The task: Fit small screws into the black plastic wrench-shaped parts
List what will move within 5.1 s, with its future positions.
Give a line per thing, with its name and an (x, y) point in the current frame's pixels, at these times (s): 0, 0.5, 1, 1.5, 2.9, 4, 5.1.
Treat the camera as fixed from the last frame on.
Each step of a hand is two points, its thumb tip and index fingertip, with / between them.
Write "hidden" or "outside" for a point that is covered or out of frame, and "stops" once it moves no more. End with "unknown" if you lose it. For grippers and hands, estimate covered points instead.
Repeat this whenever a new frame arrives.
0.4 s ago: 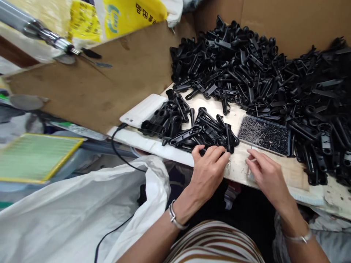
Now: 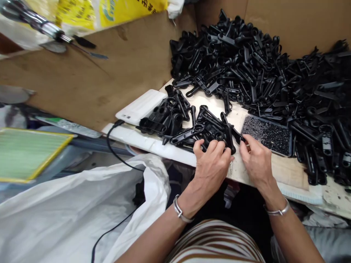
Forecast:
black plastic wrench-shaped part: (237, 134) (259, 153) (264, 167) (260, 167) (258, 166) (258, 166) hidden
left hand: (232, 154)/(229, 154) (231, 156)/(229, 153) (254, 166)/(257, 169) (251, 166)/(254, 172) (257, 129)/(264, 131) (261, 134)/(264, 130) (270, 157)/(270, 145)
right hand: (244, 142)/(241, 136) (276, 158)/(273, 154) (276, 167)/(272, 163) (283, 163)/(278, 162) (277, 145)/(276, 143) (268, 136)/(269, 136) (269, 158)/(270, 156)

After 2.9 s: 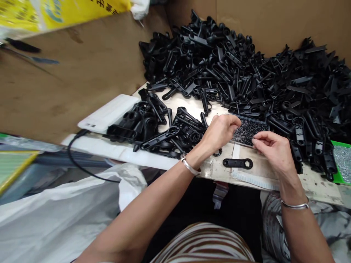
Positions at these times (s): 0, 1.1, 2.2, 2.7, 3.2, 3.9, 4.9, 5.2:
left hand: (234, 126)/(241, 127) (237, 131)/(240, 127) (244, 153)/(245, 141) (242, 156)/(242, 148) (242, 159)/(243, 154) (241, 159)/(244, 153) (234, 170)/(239, 166) (235, 171)/(239, 167)
right hand: (253, 140)/(253, 139) (242, 132)/(245, 133) (243, 154)/(246, 152) (243, 157)/(244, 156) (246, 161)/(243, 159) (245, 160)/(241, 161) (255, 170)/(252, 173) (254, 170)/(252, 173)

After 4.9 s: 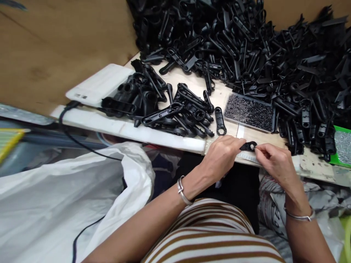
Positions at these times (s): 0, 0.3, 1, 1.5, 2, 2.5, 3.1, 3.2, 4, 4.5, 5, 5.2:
left hand: (238, 150)/(243, 146) (238, 150)/(243, 147) (238, 150)/(240, 148) (238, 150)/(240, 147) (239, 150)/(241, 148) (239, 150)/(241, 150) (239, 149)/(242, 154) (239, 149)/(243, 154) (239, 148)/(244, 151) (247, 148)/(248, 151) (263, 147)/(264, 151) (264, 147)/(271, 143)
right hand: (258, 150)/(256, 153) (257, 149)/(256, 152) (256, 151)/(255, 157) (258, 150)/(257, 154) (256, 150)/(253, 152) (251, 151)/(251, 157) (253, 150)/(253, 156) (253, 151)/(255, 157) (257, 142)/(259, 144) (266, 145)/(266, 149) (272, 151)/(269, 152) (274, 152)/(271, 151)

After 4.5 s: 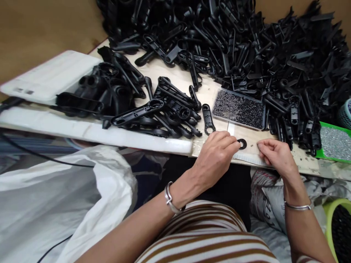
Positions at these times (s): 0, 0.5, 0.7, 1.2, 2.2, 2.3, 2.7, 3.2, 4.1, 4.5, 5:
left hand: (238, 148)/(239, 150) (254, 145)/(256, 149) (255, 146)/(262, 142) (250, 153)/(253, 135) (229, 149)/(235, 142) (226, 149)/(232, 144) (226, 149)/(233, 145) (225, 149)/(233, 143) (224, 146)/(229, 146) (225, 146)/(231, 146) (227, 135)/(232, 139)
right hand: (257, 143)/(257, 147) (264, 149)/(260, 150) (265, 150)/(262, 149) (255, 153)/(252, 151) (252, 152)/(250, 152) (250, 150)/(247, 150) (243, 149)/(241, 153) (241, 149)/(240, 156) (244, 148)/(246, 150) (248, 149)/(247, 147) (253, 119)/(251, 120)

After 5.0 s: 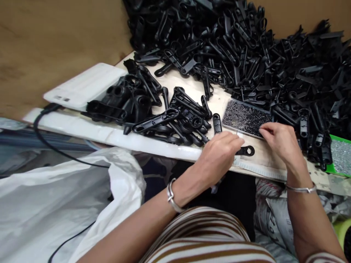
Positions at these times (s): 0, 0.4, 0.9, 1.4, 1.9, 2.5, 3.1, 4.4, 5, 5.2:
left hand: (236, 145)/(240, 149) (242, 119)/(245, 126) (239, 121)/(241, 129) (242, 127)/(246, 129) (253, 163)/(251, 158) (252, 165)/(248, 158) (248, 164)/(248, 164) (238, 162)/(235, 164) (235, 158)/(236, 164) (240, 156)/(240, 161)
right hand: (261, 130)/(258, 130) (253, 127)/(255, 130) (256, 126)/(254, 127) (265, 142)/(265, 138) (259, 161)/(258, 158) (251, 163)/(252, 158) (251, 167)/(248, 164) (252, 154)/(249, 155) (262, 153)/(259, 154) (264, 154)/(262, 154)

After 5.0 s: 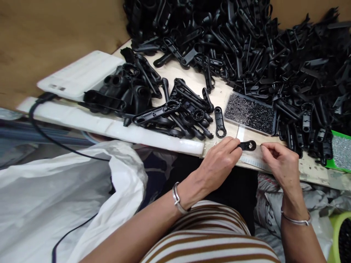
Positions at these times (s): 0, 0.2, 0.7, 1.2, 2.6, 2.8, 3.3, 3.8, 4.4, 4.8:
black plastic wrench-shaped part: (244, 146) (249, 143) (243, 140) (238, 138) (238, 138) (238, 138) (246, 148) (245, 149) (247, 149) (249, 146)
left hand: (237, 152)/(238, 158) (242, 150)/(243, 155) (253, 144)/(250, 148) (260, 159)/(254, 157) (251, 163)/(247, 157) (240, 156)/(242, 154) (242, 153)/(240, 152) (241, 157)/(240, 154) (241, 158)/(243, 155) (241, 150)/(245, 152)
right hand: (264, 147)/(261, 148) (266, 149)/(264, 149) (263, 151)/(261, 151) (262, 158)/(261, 156) (251, 161)/(246, 161) (251, 160)/(248, 160) (261, 154)/(259, 154) (259, 153)/(255, 154) (261, 155)/(257, 156) (268, 156)/(264, 158)

